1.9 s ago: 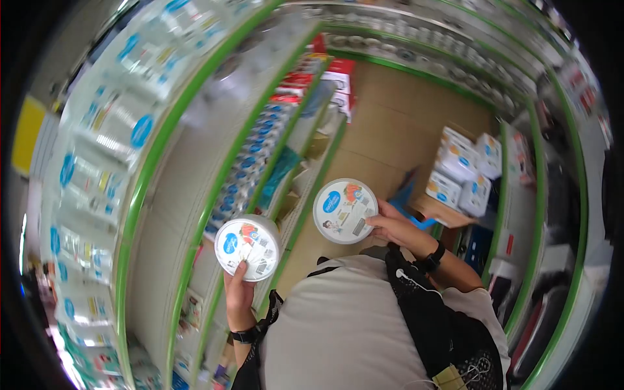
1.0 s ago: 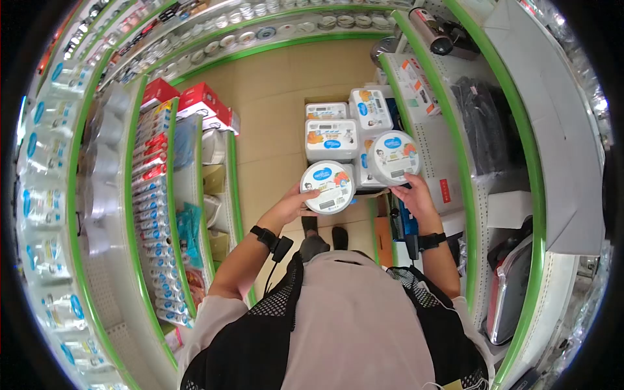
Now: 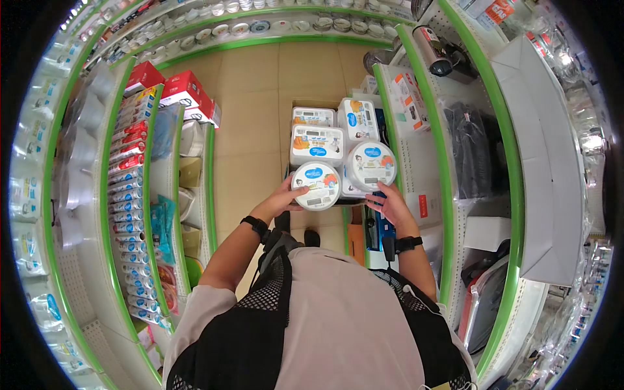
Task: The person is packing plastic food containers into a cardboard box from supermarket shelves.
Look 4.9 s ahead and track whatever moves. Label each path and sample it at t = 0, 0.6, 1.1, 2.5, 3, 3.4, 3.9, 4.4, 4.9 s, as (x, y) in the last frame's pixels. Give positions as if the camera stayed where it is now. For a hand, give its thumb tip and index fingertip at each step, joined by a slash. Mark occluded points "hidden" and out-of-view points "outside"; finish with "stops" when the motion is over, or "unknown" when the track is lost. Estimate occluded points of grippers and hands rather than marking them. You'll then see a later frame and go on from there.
round plastic container pack: (68, 229) (68, 229) (68, 229) (71, 250) (88, 249) (232, 151) (330, 95) (276, 101) (258, 105)
left hand: (308, 186)/(304, 175) (238, 234)/(247, 224) (157, 287)/(163, 275) (70, 262)/(70, 257) (98, 270)/(96, 253) (205, 177)/(205, 153) (307, 108)/(307, 94) (256, 116)/(254, 104) (240, 120)/(238, 109)
right hand: (380, 181)/(378, 175) (405, 197)/(407, 196) (298, 196)/(299, 192) (158, 209)/(157, 208) (259, 162)/(257, 159) (387, 162)/(391, 149) (407, 148)/(410, 141) (378, 130)/(375, 132) (381, 132)/(382, 131)

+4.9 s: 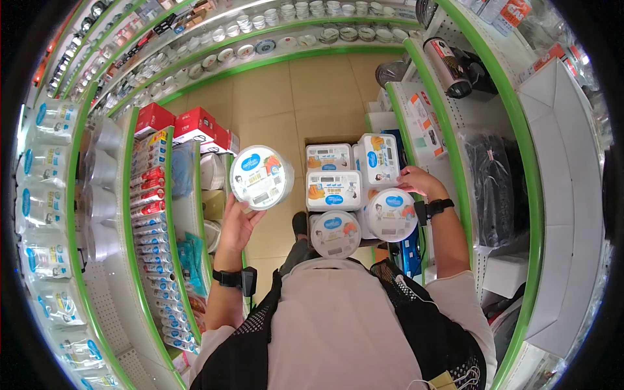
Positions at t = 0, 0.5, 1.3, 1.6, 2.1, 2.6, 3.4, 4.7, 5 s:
round plastic container pack: (261, 177) (309, 164) (388, 150) (387, 164) stops
round plastic container pack: (100, 241) (100, 241) (100, 241) (100, 241) (100, 241) (100, 241) (100, 241) (111, 299) (109, 297)
round plastic container pack: (101, 204) (101, 204) (101, 204) (101, 204) (101, 204) (101, 204) (101, 204) (118, 273) (134, 268)
left hand: (246, 200)/(243, 183) (285, 181)/(285, 162) (370, 155)/(365, 141) (352, 167)/(347, 156) (222, 257)/(230, 244) (155, 318)/(159, 306) (98, 297)/(99, 285) (103, 312)/(105, 303) (108, 317)/(106, 306)
right hand: (397, 177)/(398, 174) (402, 165)/(402, 162) (413, 158)/(409, 152) (425, 169)/(428, 158) (361, 214)/(356, 203) (215, 246)/(216, 238) (98, 253)/(106, 249) (106, 282)/(107, 277) (114, 287)/(116, 277)

